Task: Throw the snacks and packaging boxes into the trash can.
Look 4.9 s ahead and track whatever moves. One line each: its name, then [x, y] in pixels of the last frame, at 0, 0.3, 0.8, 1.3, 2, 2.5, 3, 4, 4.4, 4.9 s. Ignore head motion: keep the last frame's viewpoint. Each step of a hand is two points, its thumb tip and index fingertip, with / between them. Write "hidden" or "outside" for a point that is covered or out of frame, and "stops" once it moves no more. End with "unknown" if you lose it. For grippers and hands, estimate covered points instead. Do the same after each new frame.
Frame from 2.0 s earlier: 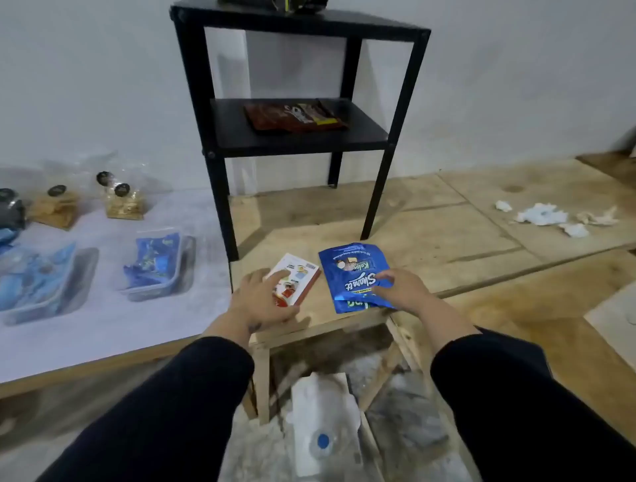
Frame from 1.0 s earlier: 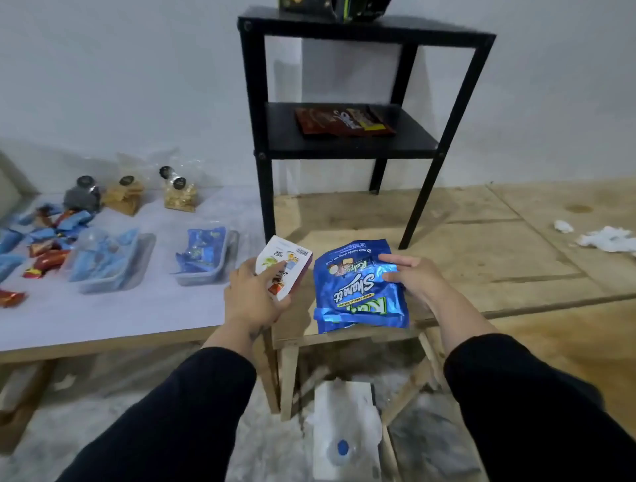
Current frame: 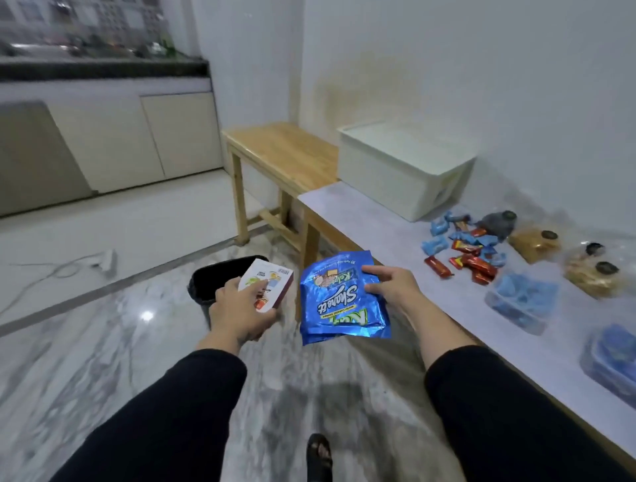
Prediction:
small white and red snack box: [264, 284] [230, 264] [210, 248] [220, 274] hidden hidden hidden hidden hidden hidden
blue Share It snack pouches: [343, 297] [297, 258] [252, 241] [248, 270] hidden hidden hidden hidden hidden hidden
left hand: [278, 307]/[265, 279] [243, 271]/[227, 258] [218, 244]/[209, 249] [226, 269]/[219, 273] [224, 253]/[222, 255] [237, 234]/[241, 233] [353, 260]/[360, 256] outside outside outside
right hand: [363, 291]/[359, 270] [307, 246]/[302, 234] [260, 233]/[260, 227] [253, 263]/[255, 261] [244, 249]/[246, 248] [265, 236]/[273, 233] [387, 280]/[404, 277] outside outside outside

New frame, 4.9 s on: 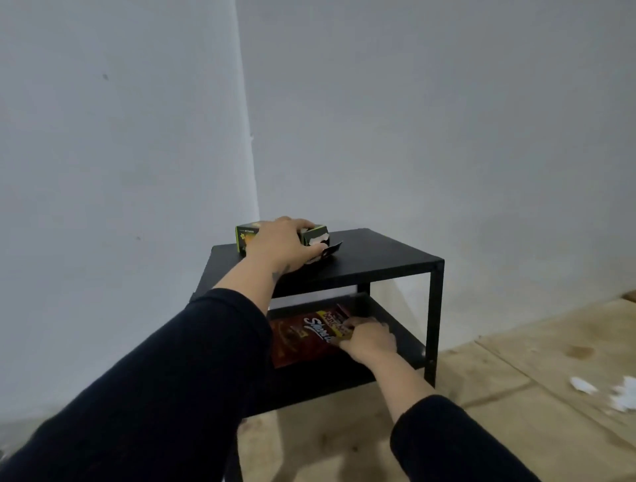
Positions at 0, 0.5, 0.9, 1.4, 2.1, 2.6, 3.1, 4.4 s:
black and green biscuit box: [283, 240] [290, 242] [267, 241] [10, 357] hidden hidden hidden hidden
red Beng-Beng snack pouch: [311, 335] [318, 342] [332, 374] outside hidden hidden hidden hidden
left hand: [326, 240]/[314, 223] [304, 245]/[315, 231] [262, 258]/[274, 232] outside unknown
right hand: [333, 339]/[349, 322] [360, 334]/[356, 323] [379, 378]/[377, 347] outside unknown

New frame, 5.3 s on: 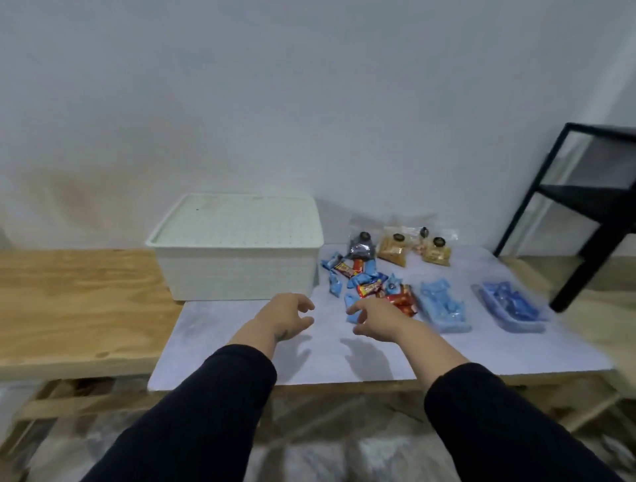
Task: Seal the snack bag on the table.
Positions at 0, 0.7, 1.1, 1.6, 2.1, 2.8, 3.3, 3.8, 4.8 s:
clear zip bag of dark snacks: [362, 244] [362, 244] [363, 242] [367, 237] stops
left hand: [312, 318]/[311, 307] [368, 241]/[364, 235] [355, 233]/[344, 232] [356, 214]/[359, 218] [365, 212]/[368, 214] [368, 213]/[371, 214] [367, 213]/[370, 214] [368, 213]/[369, 214] [364, 206]/[359, 212]
right hand: [353, 331]/[347, 314] [404, 250]/[398, 239] [382, 224]/[386, 218] [389, 213]/[386, 214] [391, 215]/[390, 216] [390, 219]/[389, 221] [382, 217]/[383, 218] [377, 216]/[378, 217] [377, 215]/[373, 214]

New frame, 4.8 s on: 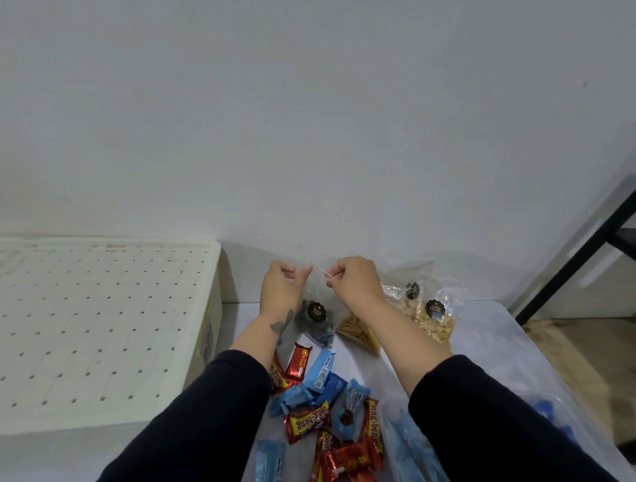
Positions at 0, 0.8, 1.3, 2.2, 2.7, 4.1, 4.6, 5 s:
clear zip bag of dark snacks: [315, 314] [315, 314] [292, 297] stops
clear zip bag of orange stick snacks: [358, 331] [358, 331] [358, 331] [381, 319] [411, 344] [409, 342] [407, 341] [401, 339]
left hand: [308, 262]/[300, 270] [308, 271]/[316, 278] [275, 259]/[285, 265] [372, 298]/[356, 289] [391, 304]/[397, 306] [392, 300]/[401, 302] [391, 298]/[402, 301] [386, 294]/[393, 297]
right hand: [330, 279]/[325, 277] [327, 270]/[325, 277] [324, 276]/[319, 262] [418, 286]/[412, 284] [446, 322]/[440, 316] [412, 307]/[411, 308] [405, 304]/[411, 306] [399, 296]/[405, 303]

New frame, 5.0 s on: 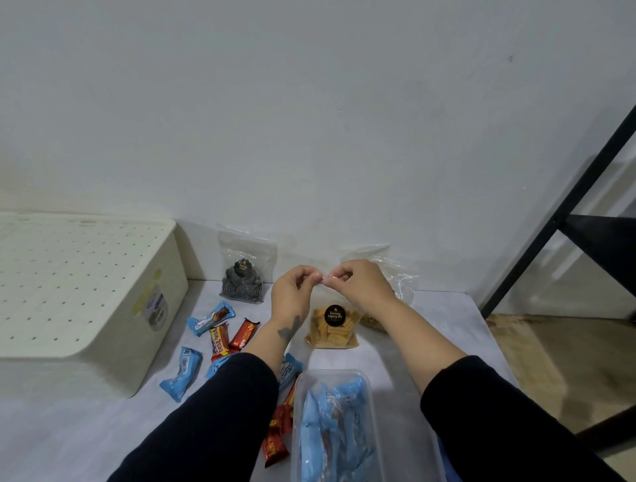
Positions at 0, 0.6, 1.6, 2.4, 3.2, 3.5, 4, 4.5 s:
clear zip bag of orange stick snacks: [333, 318] [326, 311] [302, 279] [293, 277] stops
clear zip bag of yellow snacks: [383, 310] [383, 310] [383, 310] [383, 310] [381, 351] stops
left hand: [316, 274]/[322, 277] [318, 267]/[324, 281] [303, 250]/[312, 259] [376, 275]/[374, 272] [374, 308]/[377, 309] [372, 311]/[376, 312] [370, 310]/[374, 311] [371, 304]/[372, 306]
right hand: [324, 275]/[329, 282] [334, 275]/[332, 285] [343, 264]/[335, 256] [419, 288]/[409, 285] [404, 320]/[403, 321] [393, 318]/[391, 317] [387, 313]/[384, 316] [374, 303]/[378, 306]

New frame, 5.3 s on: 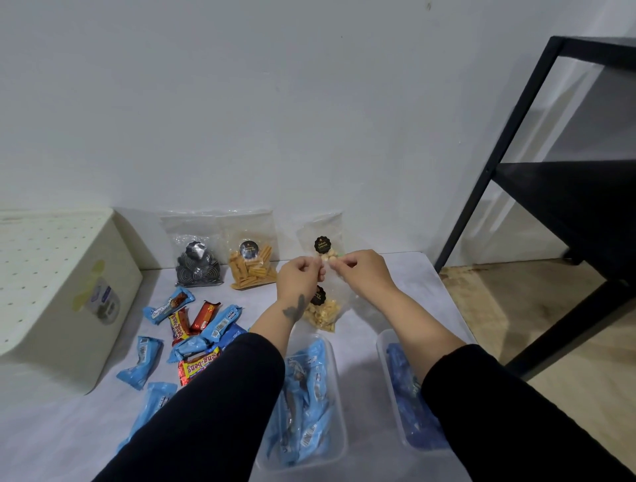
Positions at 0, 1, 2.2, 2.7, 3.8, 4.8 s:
clear zip bag of yellow snacks: [323, 304] [359, 278] [351, 241] stops
clear zip bag of pastel round snacks: [323, 244] [323, 244] [297, 279] [306, 293] [320, 296] [319, 292]
left hand: [317, 259]/[325, 267] [344, 264]/[341, 258] [277, 258]/[279, 262] [287, 257]/[293, 257] [299, 257]/[302, 258] [303, 251]/[306, 251]
right hand: [331, 262]/[340, 276] [384, 255]/[372, 254] [313, 240]/[308, 242] [323, 259]/[320, 261] [316, 259]/[314, 260] [335, 259]/[326, 256]

